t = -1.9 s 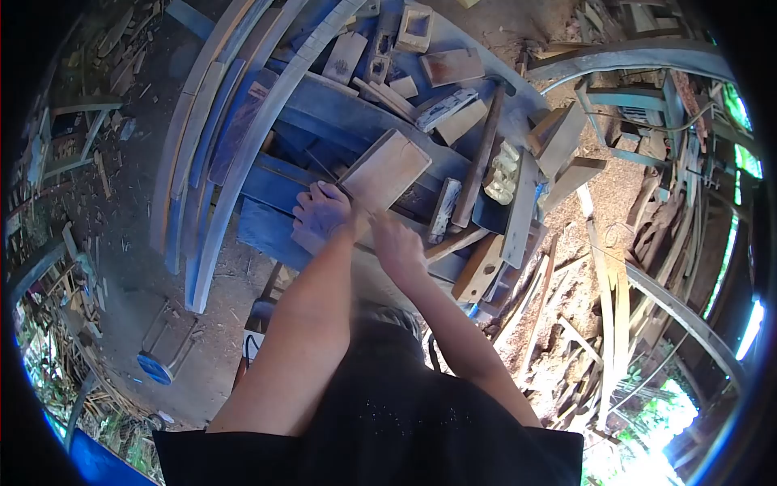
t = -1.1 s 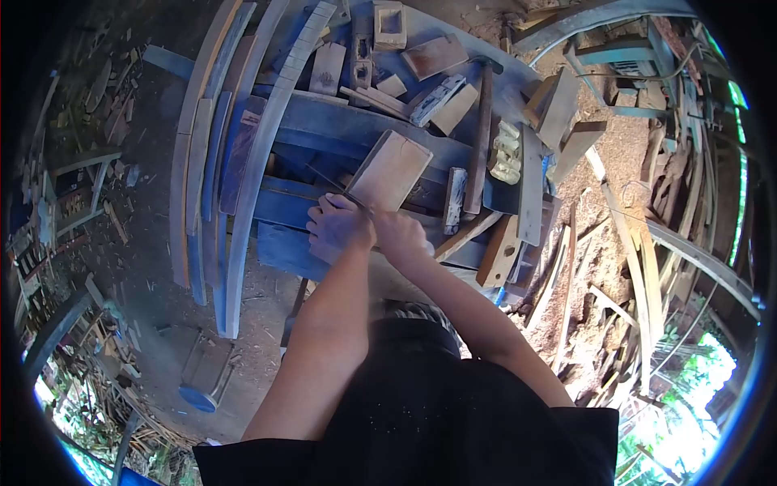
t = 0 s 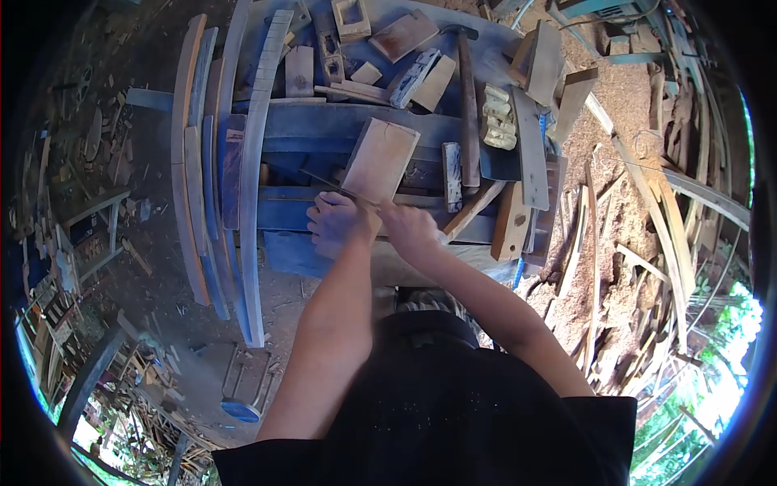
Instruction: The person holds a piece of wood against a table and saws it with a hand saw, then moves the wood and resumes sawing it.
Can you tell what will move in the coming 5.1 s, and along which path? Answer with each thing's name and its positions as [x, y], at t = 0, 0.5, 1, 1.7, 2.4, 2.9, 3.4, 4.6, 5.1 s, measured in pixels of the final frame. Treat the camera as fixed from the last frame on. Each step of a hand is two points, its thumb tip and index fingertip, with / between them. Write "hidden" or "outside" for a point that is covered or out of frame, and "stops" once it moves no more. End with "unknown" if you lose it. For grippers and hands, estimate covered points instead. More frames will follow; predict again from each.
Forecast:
rectangular wooden block: [370, 181] [366, 186] [364, 191] [377, 202] [394, 213] [368, 204] [364, 210] [370, 193] [371, 192]
thin hand saw with blue handle: [348, 193] [476, 265] [476, 241] [482, 252] [476, 255] [450, 244] [408, 220] [360, 205] [368, 211]
left hand: [326, 196]/[325, 204] [323, 195]/[325, 201] [361, 200]/[331, 190] [380, 224]/[345, 194] [391, 238]/[375, 218] [364, 231]/[347, 209] [356, 212]/[340, 203] [335, 201]/[341, 212] [334, 200]/[340, 210]
right hand: [387, 218]/[392, 216] [484, 283]/[491, 279] [494, 281]/[499, 279] [496, 292]/[503, 291] [488, 300]/[494, 298] [465, 294]/[467, 286] [437, 269]/[440, 264] [404, 234]/[409, 231] [410, 239]/[411, 229]

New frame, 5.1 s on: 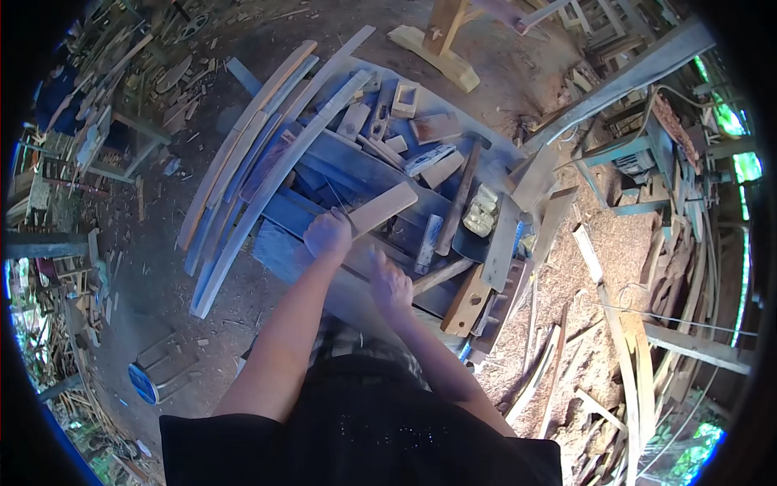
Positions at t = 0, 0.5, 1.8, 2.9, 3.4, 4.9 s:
thin hand saw with blue handle: [353, 226] [356, 228] [353, 220] [353, 218] [365, 233] [423, 245]
left hand: [333, 210]/[332, 224] [335, 209]/[334, 225] [334, 208]/[335, 222] [336, 206]/[337, 222] [335, 204]/[337, 220] [365, 245]/[350, 215]
right hand: [375, 263]/[379, 256] [384, 278]/[387, 269] [376, 260]/[384, 262] [374, 256]/[381, 257] [386, 272]/[390, 266] [425, 291]/[430, 289]

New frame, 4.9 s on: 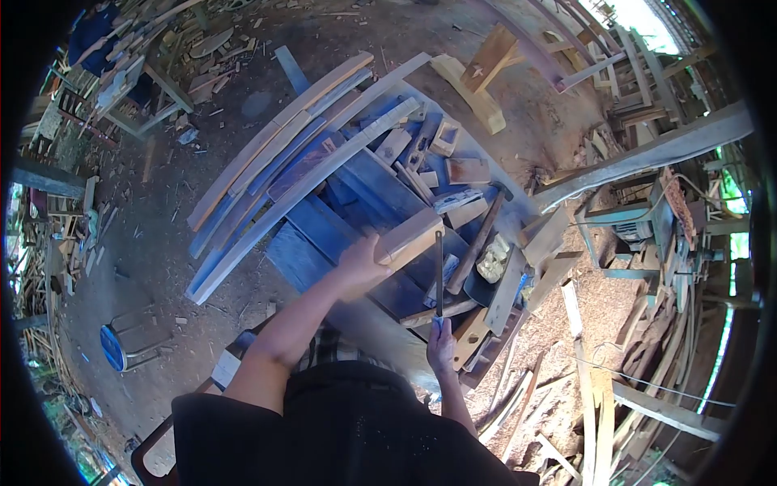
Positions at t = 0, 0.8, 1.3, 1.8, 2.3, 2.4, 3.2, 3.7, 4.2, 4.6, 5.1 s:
rectangular wooden block: [391, 253] [385, 263] [385, 263] [385, 263] [385, 263] [385, 263] [386, 260] [381, 245] stops
thin hand saw with blue handle: [439, 282] [425, 255] [423, 251] [421, 245] [433, 249] [436, 252] [453, 273] [448, 261] [388, 249] stops
small triangular wood offcut: hidden hidden [373, 225] [368, 201] [420, 164] [430, 163] [454, 165] stops
left hand: [387, 272]/[378, 239] [369, 228]/[376, 227] [367, 231]/[374, 227] [366, 195]/[364, 197] [414, 155]/[413, 159] [424, 160]/[422, 160] [417, 260]/[412, 225] [389, 265]/[388, 216] [364, 220]/[361, 223] stops
right hand: [434, 324]/[437, 323] [422, 298]/[424, 296] [420, 293]/[421, 294] [417, 288]/[418, 290] [425, 290]/[426, 291] [428, 293]/[430, 294] [439, 310]/[440, 312] [439, 305]/[439, 308] [401, 289]/[408, 291] stops

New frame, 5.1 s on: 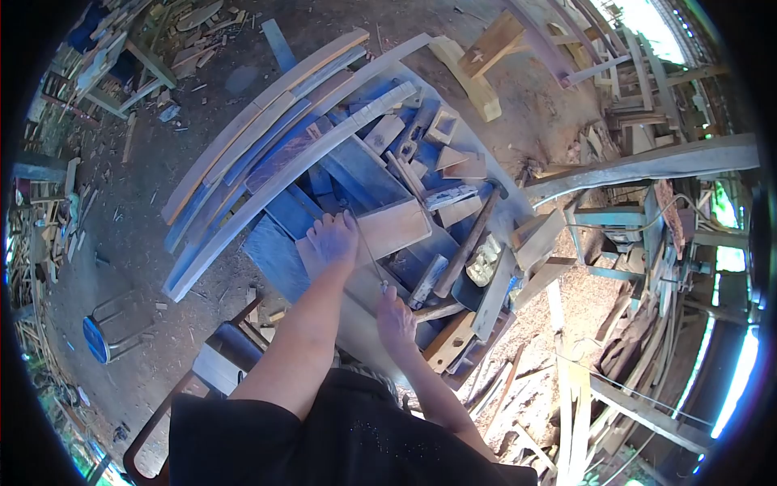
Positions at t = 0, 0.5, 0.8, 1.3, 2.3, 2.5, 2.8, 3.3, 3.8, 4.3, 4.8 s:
thin hand saw with blue handle: [369, 253] [372, 255] [375, 262] [369, 254] [354, 220] [362, 239] [362, 232] [364, 235] [358, 222] [356, 221] [363, 228]
right hand: [383, 297]/[390, 299] [384, 302]/[393, 303] [385, 306]/[394, 308] [382, 294]/[387, 291] [369, 263]/[371, 260] [379, 282]/[383, 278] [378, 276]/[381, 270] [377, 282]/[381, 273] [369, 268]/[374, 260] [369, 262]/[372, 260] [378, 282]/[381, 275]

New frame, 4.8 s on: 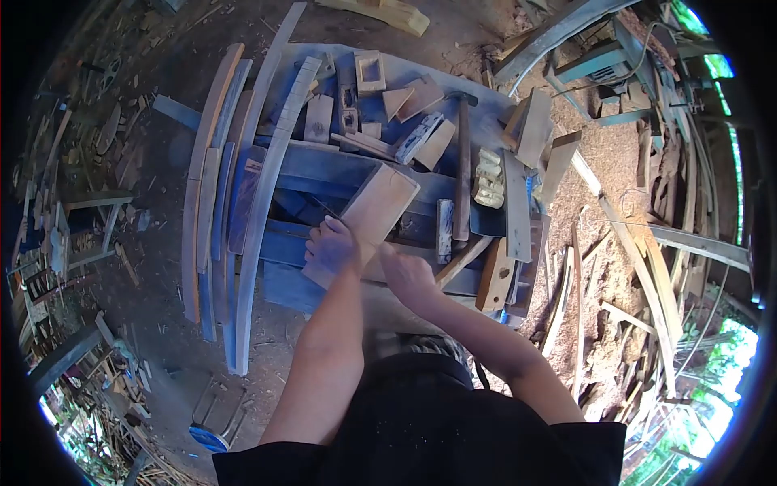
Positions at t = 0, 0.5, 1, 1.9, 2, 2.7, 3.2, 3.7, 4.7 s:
thin hand saw with blue handle: [348, 225] [342, 224] [349, 235] [346, 239] [359, 243] [344, 234] [358, 241] [366, 246] [345, 236]
left hand: [328, 218]/[329, 228] [328, 220]/[328, 228] [328, 233]/[329, 238] stops
right hand: [391, 266]/[391, 258] [375, 250]/[377, 244] [382, 259]/[380, 248] [384, 259]/[383, 253] [397, 268]/[397, 261] [376, 256]/[377, 251] [393, 263]/[392, 256] [404, 270]/[404, 264] [383, 260]/[383, 255]

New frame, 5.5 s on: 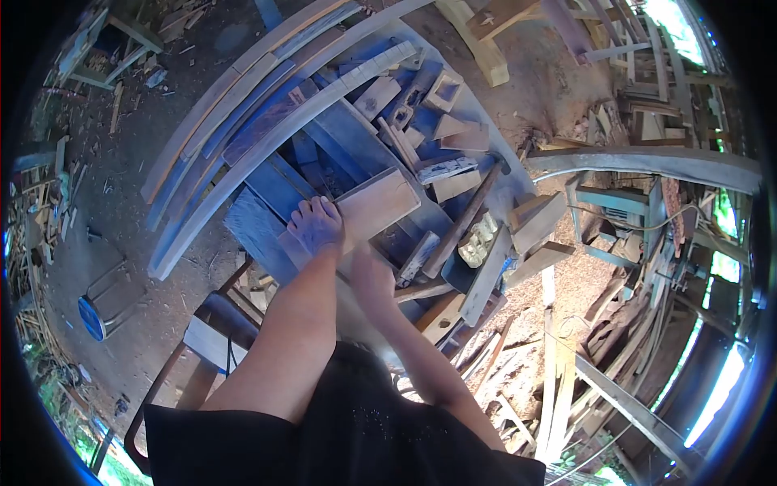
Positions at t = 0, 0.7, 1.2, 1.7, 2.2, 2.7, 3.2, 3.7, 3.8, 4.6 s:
thin hand saw with blue handle: [344, 225] [348, 233] [347, 231] [336, 211] [337, 210] [346, 226] [350, 230] [341, 218] [337, 206] [339, 214]
right hand: [360, 260]/[363, 254] [366, 267]/[369, 259] [363, 263]/[366, 254] [357, 250]/[359, 244] [356, 249]/[357, 238] [365, 263]/[368, 255] [368, 269]/[372, 263] [359, 255]/[361, 247] [355, 244]/[357, 239] [356, 245]/[361, 241]

